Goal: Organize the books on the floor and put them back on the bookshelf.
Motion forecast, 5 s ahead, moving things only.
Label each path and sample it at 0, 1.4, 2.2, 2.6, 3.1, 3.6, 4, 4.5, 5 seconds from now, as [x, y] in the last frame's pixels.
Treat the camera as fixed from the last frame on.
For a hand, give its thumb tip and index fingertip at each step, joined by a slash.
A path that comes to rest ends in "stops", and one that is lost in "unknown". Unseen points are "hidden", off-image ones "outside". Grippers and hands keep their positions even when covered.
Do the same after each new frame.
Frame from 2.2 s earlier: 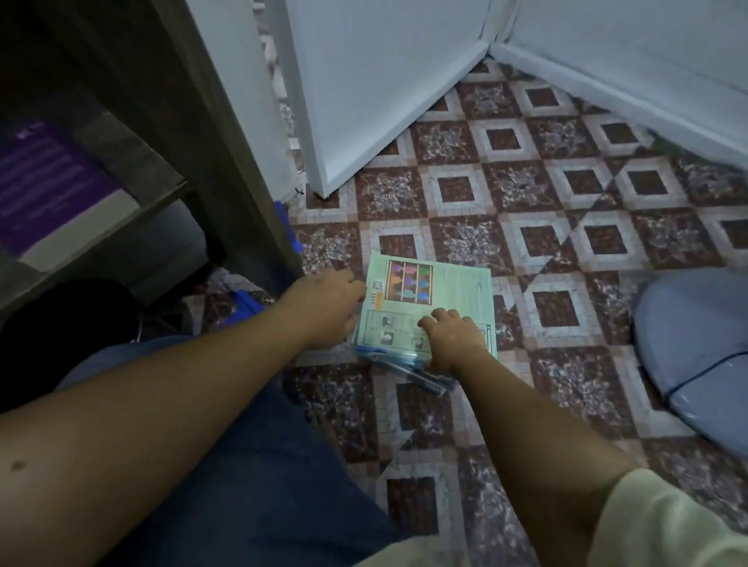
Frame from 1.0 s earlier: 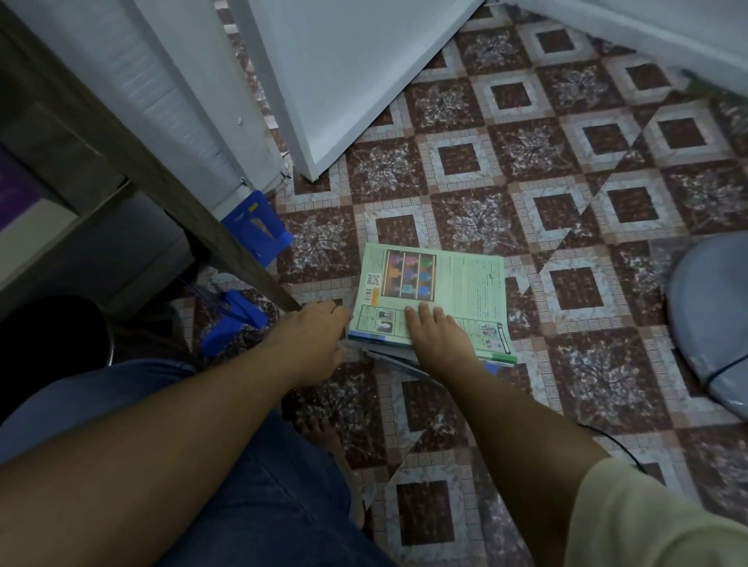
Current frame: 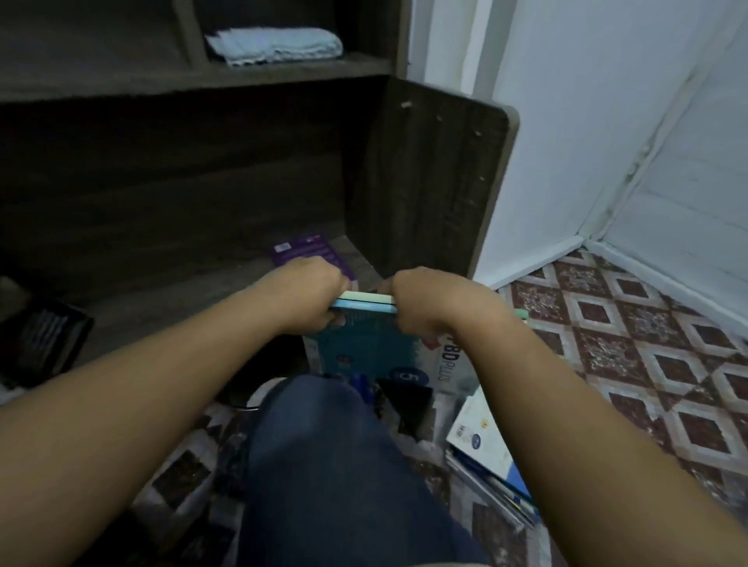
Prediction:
green workbook: [372, 298] [195, 315] [190, 306] [115, 313] [34, 275] outside outside outside outside
teal and white PBD Plus workbook: [392, 348] [110, 344] [65, 311] stops
black Hot Tips book: [47, 337] [47, 337] [47, 337] [47, 337] [47, 337] [47, 337] [47, 337] [47, 337] [73, 324]
left hand: [343, 316]/[341, 303] [175, 386]/[135, 338] [173, 352]/[140, 328] [102, 324]/[101, 286] outside outside outside outside outside
right hand: [400, 319]/[381, 304] [233, 357]/[227, 304] [207, 327]/[228, 285] [163, 311]/[144, 268] [163, 369]/[142, 345] [161, 375]/[144, 354] [145, 380]/[127, 359] [88, 369]/[74, 351] outside

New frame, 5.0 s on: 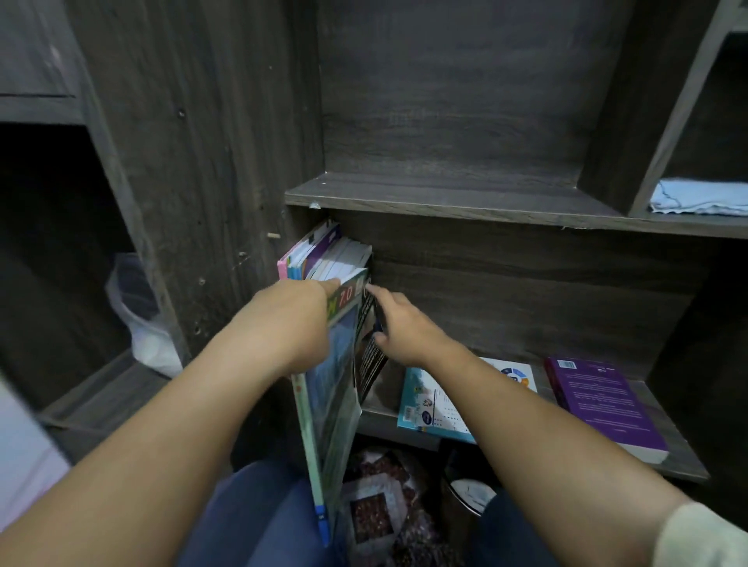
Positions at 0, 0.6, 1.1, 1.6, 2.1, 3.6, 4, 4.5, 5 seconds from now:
green workbook: [332, 392] [307, 387] [322, 379] [352, 326] [330, 337] stops
teal and white PBD Plus workbook: [450, 400] [450, 400] [450, 400] [450, 400] [450, 400] [486, 387] [487, 339] [435, 345] [378, 371]
black Hot Tips book: [370, 345] [367, 347] [402, 364] [410, 361] [377, 334] [379, 324] [379, 324] [379, 324] [379, 341]
pair of blue and white Fokus Kimia books: [343, 339] [346, 341] [380, 330] [393, 333] [360, 344] [354, 347] stops
left hand: [311, 320]/[342, 264] [281, 325]/[306, 267] [297, 314]/[321, 260] [345, 305]/[342, 274] [333, 354]/[311, 272] [459, 429]/[475, 397] [462, 365]/[469, 321] [407, 308]/[398, 257] [353, 294]/[353, 268]
right hand: [378, 333]/[368, 281] [335, 319]/[339, 280] [385, 305]/[391, 288] [399, 308]/[406, 288] [356, 325]/[370, 268] [539, 441]/[531, 403] [501, 363]/[498, 321] [464, 402]/[447, 367] [433, 366]/[417, 335]

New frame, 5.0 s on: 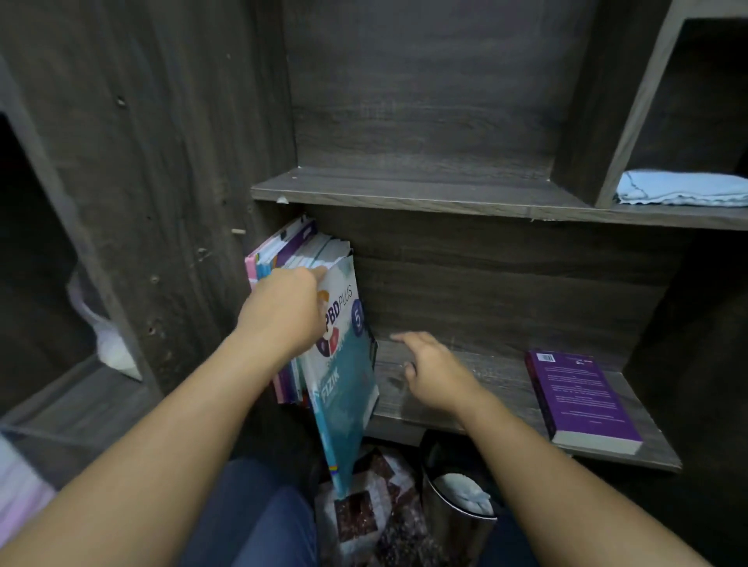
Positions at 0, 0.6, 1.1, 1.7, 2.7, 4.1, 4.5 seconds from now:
teal and white PBD Plus workbook: [341, 368] [262, 410] [279, 411] [326, 315] [313, 350] stops
black Hot Tips book: [354, 337] [353, 359] [371, 354] [383, 350] [347, 340] [392, 308] [392, 308]
pair of blue and white Fokus Kimia books: [330, 346] [332, 348] [352, 338] [364, 334] [336, 346] hidden hidden
left hand: [320, 290]/[322, 264] [250, 283]/[262, 257] [281, 305]/[291, 271] [301, 288]/[305, 251] [294, 353]/[275, 287] outside outside
right hand: [408, 362]/[392, 332] [311, 327]/[311, 276] [349, 302]/[360, 278] [368, 304]/[379, 283] [350, 350]/[353, 289] outside outside

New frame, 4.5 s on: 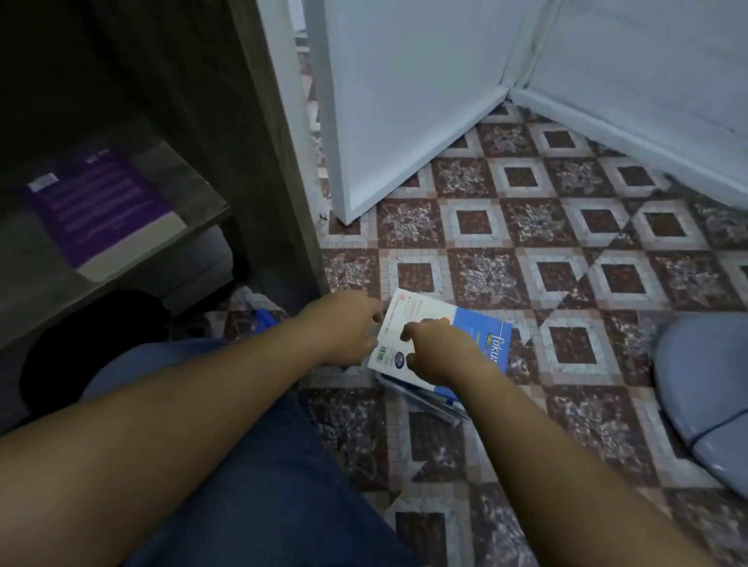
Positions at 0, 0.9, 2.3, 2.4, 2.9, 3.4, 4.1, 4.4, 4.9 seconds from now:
blue and white Fokus Biologi book: [442, 345] [441, 347] outside outside outside outside outside outside hidden
left hand: [380, 337]/[382, 313] [379, 340]/[387, 315] outside outside outside outside outside outside unknown
right hand: [412, 352]/[403, 333] [429, 374]/[430, 333] outside outside outside outside outside outside outside

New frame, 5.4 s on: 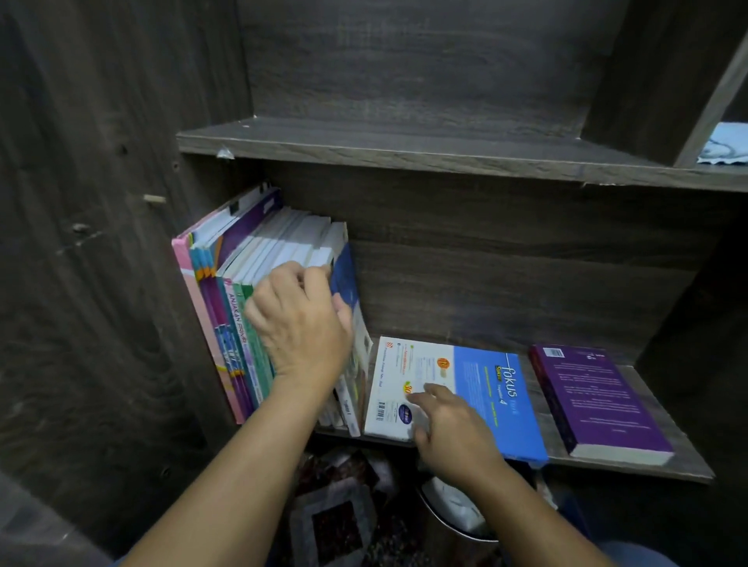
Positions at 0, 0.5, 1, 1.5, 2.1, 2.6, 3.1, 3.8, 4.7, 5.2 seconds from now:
blue and white Fokus Biologi book: [347, 327] [325, 359] stops
blue and white Fokus Fizik book: [456, 395] [456, 389] [457, 390] [431, 331] [354, 350] [337, 359] stops
black Hot Tips book: [324, 342] [324, 342] [324, 342] [324, 342] [324, 342] [324, 342] [313, 326] [311, 304] [380, 495] [376, 368]
left hand: [332, 302]/[315, 285] [429, 409]/[430, 369] [408, 427]/[418, 409] [390, 381]/[386, 348] [274, 349]/[258, 313] [321, 346]/[302, 290] [313, 323]/[298, 278] [326, 341]/[296, 303] [349, 366]/[360, 343] [372, 298]/[348, 271]
right hand: [416, 418]/[406, 387] [486, 429]/[501, 400] [506, 402]/[527, 417] [457, 332]/[474, 284] [342, 343]/[342, 274] [384, 343]/[361, 292] [377, 370]/[348, 319] [428, 410]/[393, 370] [449, 404]/[409, 379] [423, 407]/[392, 380]

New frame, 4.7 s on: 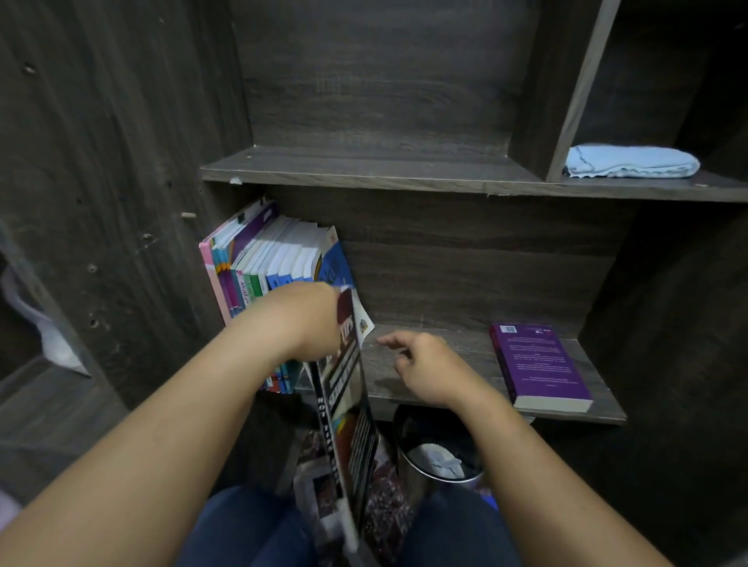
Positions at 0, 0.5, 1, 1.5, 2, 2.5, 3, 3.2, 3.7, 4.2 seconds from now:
black Hot Tips book: [345, 403] [349, 333] [335, 321] [328, 319] [336, 325] [334, 326] [321, 310] [320, 310] [315, 322] [315, 333]
left hand: [325, 325]/[335, 312] [346, 282]/[329, 263] [249, 298]/[240, 266] [249, 301]/[239, 263] [263, 338]/[249, 266] [286, 339]/[249, 268] [279, 324]/[228, 279] [279, 330]/[225, 279] [276, 342]/[225, 277] [269, 327]/[235, 270]
right hand: [402, 356]/[374, 340] [386, 362]/[364, 344] [320, 344]/[331, 289] [308, 361]/[331, 296] [353, 369]/[347, 319] [331, 347]/[336, 304] [303, 341]/[329, 266] [299, 345]/[326, 264] [292, 309]/[291, 251] [285, 310]/[294, 252]

